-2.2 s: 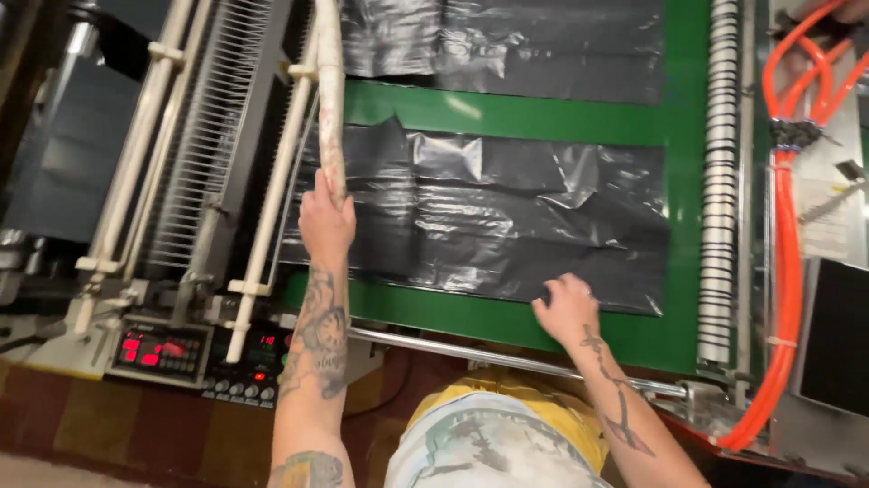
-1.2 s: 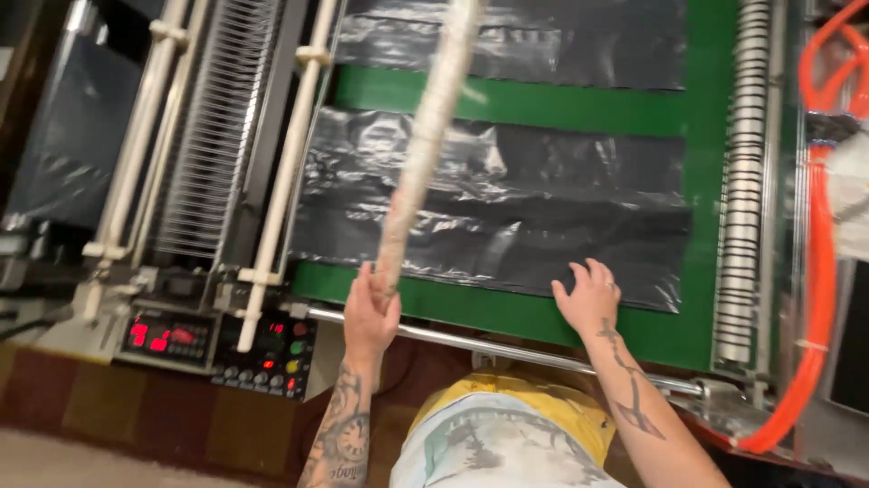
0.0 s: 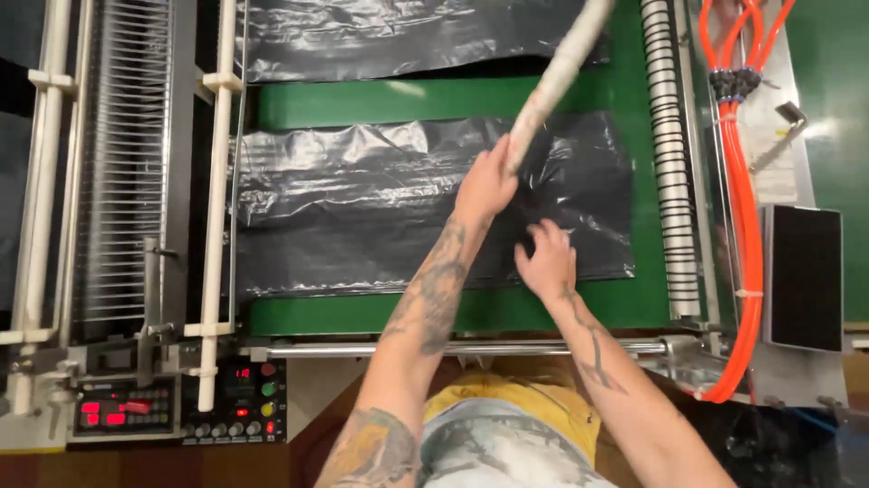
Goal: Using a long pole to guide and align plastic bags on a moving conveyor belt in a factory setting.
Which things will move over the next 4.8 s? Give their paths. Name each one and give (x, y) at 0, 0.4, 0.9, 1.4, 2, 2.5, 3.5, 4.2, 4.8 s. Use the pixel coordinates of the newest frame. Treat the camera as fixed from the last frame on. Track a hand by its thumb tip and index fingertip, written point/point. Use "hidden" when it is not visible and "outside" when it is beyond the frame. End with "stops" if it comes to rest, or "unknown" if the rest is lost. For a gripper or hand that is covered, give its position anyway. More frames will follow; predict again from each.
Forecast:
long white tape-wrapped pole: (530, 119) (406, 194) (255, 175) (409, 89) (436, 189) (281, 177) (530, 135) (268, 186) (476, 105)
left hand: (513, 179)/(505, 137) (386, 316)/(371, 278) (296, 277)/(260, 250) (424, 166)/(402, 136) (409, 298)/(394, 256) (318, 283)/(282, 255) (501, 221)/(492, 175) (319, 288)/(279, 264) (478, 163)/(465, 132)
right hand: (519, 247)/(533, 226) (510, 264)/(523, 240) (511, 266)/(522, 241) (461, 281)/(464, 244) (519, 278)/(524, 256) (510, 289)/(519, 265) (531, 251)/(546, 227) (512, 273)/(513, 264) (490, 249)/(493, 228)

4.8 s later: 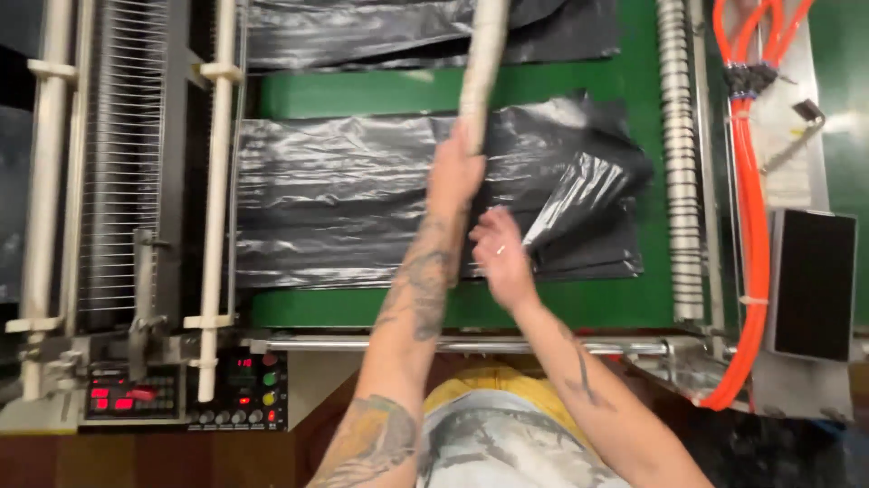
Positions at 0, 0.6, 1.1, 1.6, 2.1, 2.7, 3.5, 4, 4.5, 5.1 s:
long white tape-wrapped pole: (475, 95) (414, 184) (244, 175) (411, 83) (514, 125) (276, 195) (546, 92) (331, 182) (264, 243) (280, 195)
left hand: (477, 155)/(464, 123) (393, 305)/(377, 267) (290, 269)/(252, 245) (427, 154)/(403, 123) (487, 211)/(476, 167) (323, 304)/(289, 285) (538, 156)/(524, 114) (359, 261)/(322, 214) (312, 316)/(277, 299) (322, 284)/(280, 263)
right hand: (486, 244)/(490, 222) (519, 273)/(525, 253) (512, 279)/(520, 260) (480, 292)/(478, 267) (525, 271)/(536, 250) (513, 281)/(522, 260) (555, 209)/(581, 200) (520, 268)/(524, 250) (494, 281)/(492, 265) (475, 308)/(478, 304)

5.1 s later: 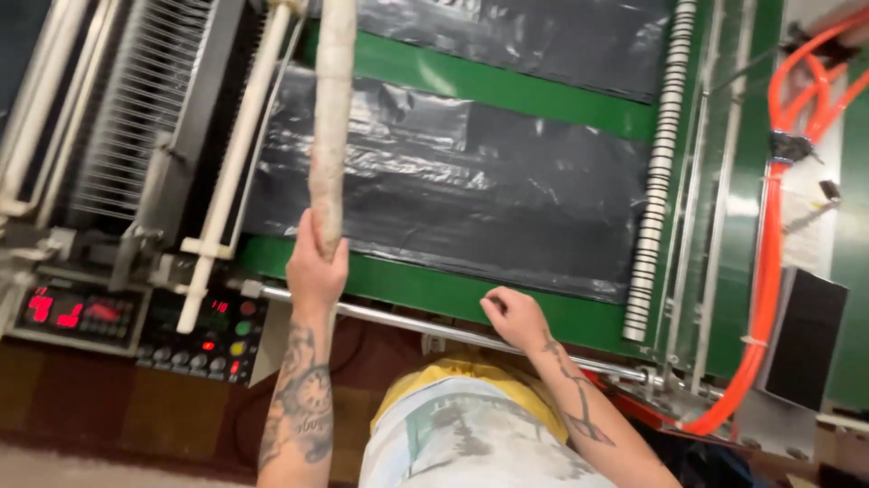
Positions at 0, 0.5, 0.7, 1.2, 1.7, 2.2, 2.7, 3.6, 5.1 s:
long white tape-wrapped pole: (329, 142) (327, 141) (322, 141) (324, 143) (317, 139) (526, 126) (521, 222) (326, 151) (433, 165)
left hand: (345, 242)/(309, 210) (345, 245)/(310, 217) (344, 245)/(307, 217) (345, 244)/(307, 216) (340, 236)/(301, 207) (522, 173)/(506, 139) (470, 320)/(461, 278) (341, 257)/(308, 221) (399, 269)/(391, 232)
right hand: (482, 303)/(484, 300) (492, 304)/(485, 297) (493, 303)/(485, 298) (487, 300)/(486, 298) (485, 299)/(486, 292) (538, 245)/(552, 230) (526, 298)/(541, 276) (521, 297)/(538, 279) (505, 287)/(521, 272)

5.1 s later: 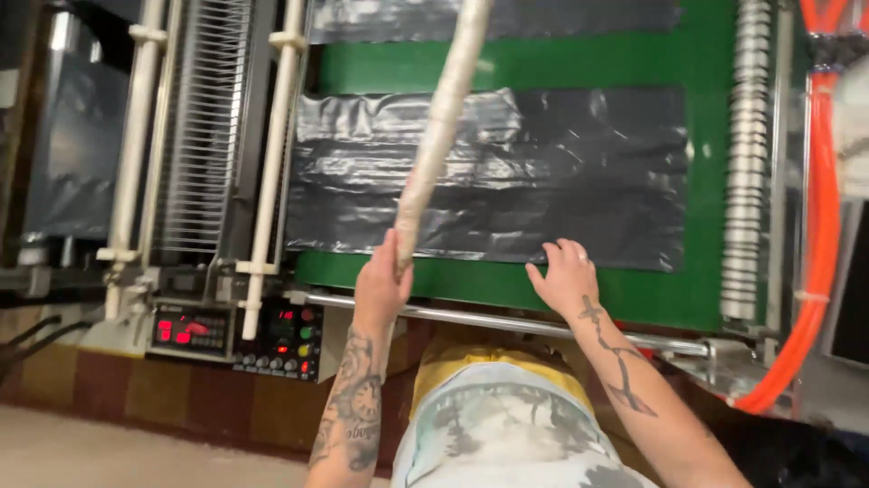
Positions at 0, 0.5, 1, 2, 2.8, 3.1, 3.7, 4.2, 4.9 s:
long white tape-wrapped pole: (428, 163) (296, 169) (516, 94) (319, 169) (582, 101) (559, 154) (336, 173) (396, 113) (462, 164)
left hand: (412, 267)/(396, 233) (342, 249)/(304, 235) (511, 166)/(492, 133) (359, 256)/(326, 237) (565, 177)/(550, 136) (504, 249)/(499, 205) (367, 267)/(336, 247) (419, 184)/(391, 155) (423, 285)/(411, 250)
right hand: (531, 271)/(548, 253) (533, 277)/(548, 256) (522, 274)/(535, 243) (495, 278)/(514, 257) (552, 253)/(587, 229) (518, 262)/(534, 237) (509, 277)/(522, 251) (486, 291)/(483, 281) (509, 276)/(520, 249)

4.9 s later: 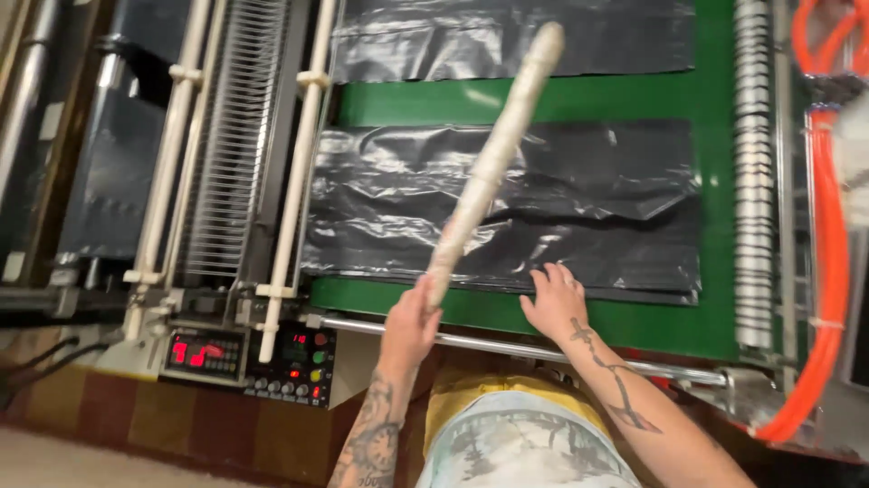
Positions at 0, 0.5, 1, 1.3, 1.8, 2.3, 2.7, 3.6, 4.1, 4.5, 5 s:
long white tape-wrapped pole: (478, 194) (332, 199) (438, 134) (607, 143) (388, 200) (326, 187) (457, 123) (350, 204) (313, 190) (544, 119) (490, 192)
left hand: (440, 311)/(429, 276) (372, 281)/(340, 265) (449, 203)/(425, 176) (586, 202)/(570, 163) (388, 304)/(368, 277) (356, 271)/(326, 250) (464, 193)/(439, 165) (380, 293)/(352, 272) (354, 260)/(320, 239) (536, 191)/(518, 159) (455, 291)/(444, 251)
right hand: (523, 302)/(534, 276) (524, 302)/(534, 278) (501, 318)/(498, 301) (551, 281)/(567, 254) (521, 300)/(536, 271) (521, 301)/(535, 272) (500, 324)/(494, 299) (519, 298)/(530, 276) (517, 304)/(528, 277) (533, 283)/(550, 254) (525, 294)/(535, 272)

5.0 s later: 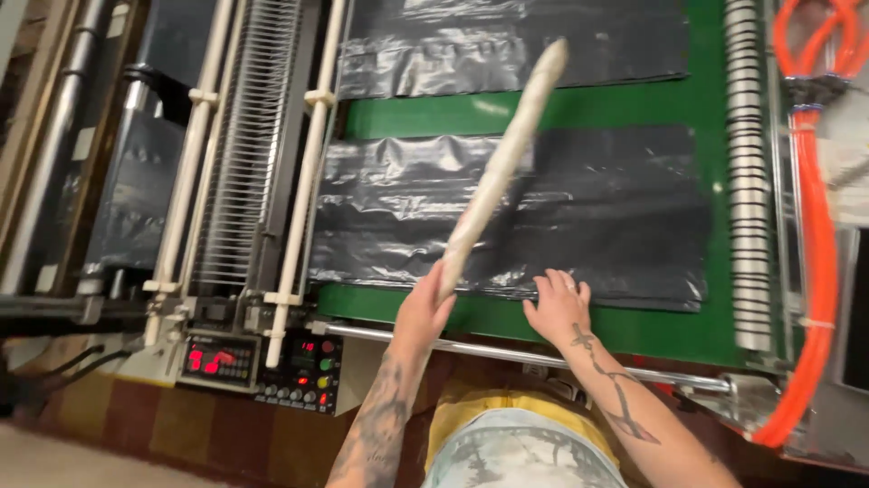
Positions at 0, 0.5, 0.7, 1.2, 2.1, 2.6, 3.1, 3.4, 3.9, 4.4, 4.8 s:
long white tape-wrapped pole: (486, 201) (337, 220) (333, 218) (547, 139) (339, 226) (363, 152) (570, 174) (438, 215) (322, 229) (398, 157) (362, 223)
left hand: (454, 297)/(442, 258) (375, 302)/(344, 286) (369, 296)/(339, 279) (544, 204)/(524, 172) (372, 311)/(343, 295) (387, 220)/(359, 196) (553, 237)/(541, 196) (427, 304)/(411, 271) (360, 298)/(329, 283) (412, 223)/(383, 197) (378, 311)/(355, 289)
right hand: (526, 301)/(536, 279) (523, 307)/(533, 283) (522, 309)/(532, 282) (548, 281)/(569, 255) (526, 302)/(537, 276) (505, 311)/(503, 292) (547, 286)/(564, 260) (532, 298)/(548, 272) (527, 301)/(545, 270) (497, 320)/(503, 318) (501, 318)/(511, 322)

